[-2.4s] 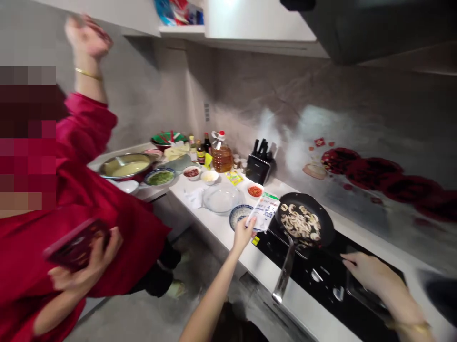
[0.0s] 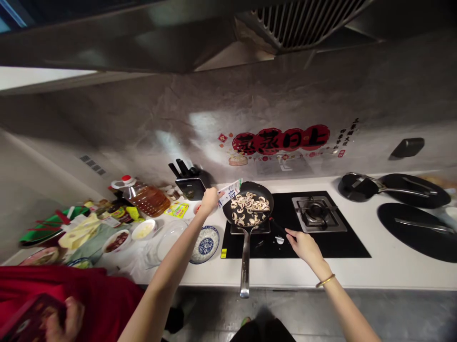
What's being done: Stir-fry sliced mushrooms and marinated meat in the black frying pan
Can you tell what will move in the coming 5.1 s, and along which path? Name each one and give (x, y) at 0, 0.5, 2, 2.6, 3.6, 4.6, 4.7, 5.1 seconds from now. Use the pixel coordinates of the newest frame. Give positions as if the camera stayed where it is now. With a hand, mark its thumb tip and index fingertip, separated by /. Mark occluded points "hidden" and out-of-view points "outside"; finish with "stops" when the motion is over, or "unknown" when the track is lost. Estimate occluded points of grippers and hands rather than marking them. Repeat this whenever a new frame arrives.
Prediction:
white salt packet: (230, 193) (232, 190) (118, 142) (213, 212) (215, 232) (230, 194) (232, 194) (231, 187)
black spatula: (278, 226) (277, 223) (250, 215) (243, 205) (269, 206) (272, 232) (273, 232) (276, 238)
left hand: (226, 192)/(221, 198) (226, 190)/(224, 196) (90, 170)/(106, 173) (194, 229)/(200, 230) (198, 250)/(204, 251) (221, 197)/(219, 204) (224, 195)/(221, 202) (228, 192)/(225, 198)
right hand: (290, 235)/(286, 230) (290, 232)/(286, 228) (262, 218)/(261, 216) (248, 211)/(248, 209) (278, 205)/(276, 204) (283, 242)/(280, 235) (285, 245)/(280, 238) (287, 250)/(282, 243)

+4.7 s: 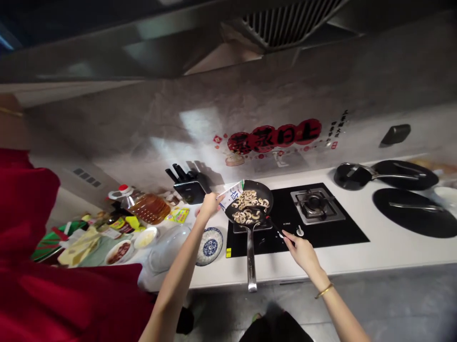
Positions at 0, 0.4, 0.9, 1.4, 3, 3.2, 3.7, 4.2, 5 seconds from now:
white salt packet: (231, 195) (231, 188) (231, 184) (207, 206) (180, 214) stops
black frying pan: (249, 203) (249, 203) (249, 203) (249, 203) (249, 203) (246, 203) (246, 205) (243, 206) (274, 257)
black spatula: (275, 227) (278, 232) (278, 230) (257, 200) (249, 218) (255, 218) (249, 211) (250, 203) hidden
left hand: (224, 196)/(222, 203) (228, 193)/(225, 199) (226, 190)/(225, 195) (203, 219)/(202, 214) (238, 248)/(246, 255) (250, 252)/(257, 262) (253, 255)/(258, 266) (252, 255)/(258, 266) (348, 132)/(317, 102)
right hand: (287, 239)/(283, 232) (290, 243)/(285, 237) (292, 240)/(287, 234) (264, 206)/(263, 203) (258, 221)/(257, 218) (265, 218)/(263, 217) (259, 212)/(257, 210) (259, 207)/(258, 204) unknown

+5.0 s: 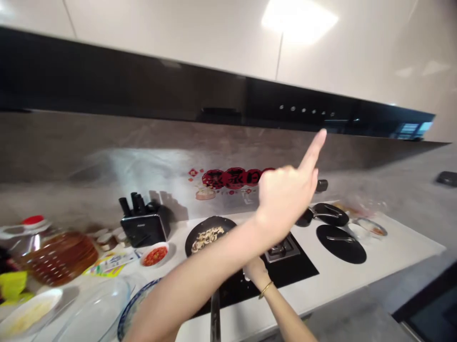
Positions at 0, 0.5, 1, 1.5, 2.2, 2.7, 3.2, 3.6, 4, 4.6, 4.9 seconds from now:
black frying pan: (211, 237) (211, 237) (211, 237) (211, 237) (210, 246) (210, 247) (210, 247) (210, 247) (209, 244) stops
black spatula: hidden hidden (250, 238) (231, 243) (210, 248) (221, 254) (234, 261) (221, 250) (220, 245) (228, 234) (246, 244)
left hand: (287, 181)/(273, 163) (329, 141)/(336, 105) (301, 142)/(307, 97) (273, 222)/(259, 190) (218, 306)/(226, 316) (172, 313)/(171, 312) outside (216, 304)/(224, 318) (216, 301)/(226, 311) stops

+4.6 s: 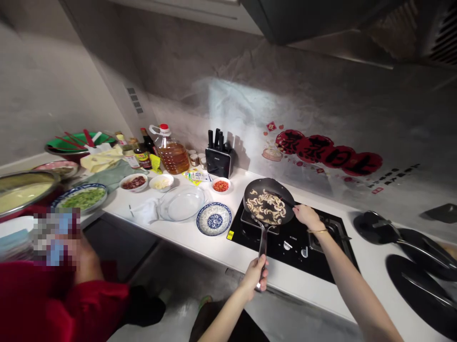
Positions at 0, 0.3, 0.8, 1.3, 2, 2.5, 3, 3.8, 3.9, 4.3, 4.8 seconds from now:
black spatula: (288, 204) (305, 224) (290, 216) (283, 201) (284, 203) (298, 224) (306, 214) (296, 216) (299, 221) (288, 204) (295, 210)
right hand: (295, 208)/(296, 211) (319, 223)/(316, 222) (301, 219)/(298, 214) (293, 211)/(292, 206) (291, 211)/(289, 208) (312, 225)/(308, 220) (316, 216)/(313, 216) (308, 221)/(304, 216) (313, 224)/(309, 221) (297, 212)/(296, 208) (302, 213)/(300, 210)

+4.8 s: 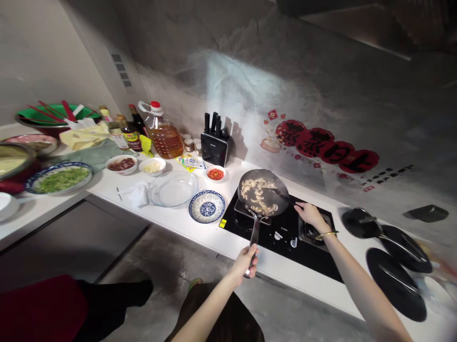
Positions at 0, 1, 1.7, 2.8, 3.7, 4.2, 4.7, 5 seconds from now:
black spatula: (289, 202) (273, 194) (283, 209) (268, 196) (294, 207) (269, 199) (283, 208) (281, 194)
right hand: (296, 206)/(294, 203) (281, 201)/(280, 198) (300, 212)/(296, 209) (278, 202)/(277, 198) (309, 212)/(305, 210) (280, 205)/(278, 201) (298, 214)/(294, 208) (289, 201)/(289, 198)

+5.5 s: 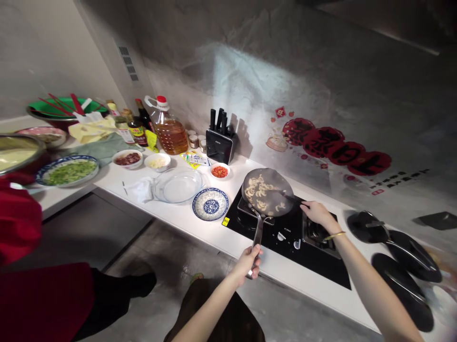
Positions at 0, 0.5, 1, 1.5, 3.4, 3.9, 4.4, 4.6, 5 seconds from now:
black spatula: (293, 200) (291, 204) (293, 203) (290, 196) (286, 203) (285, 200) (284, 196) (284, 195) (297, 209)

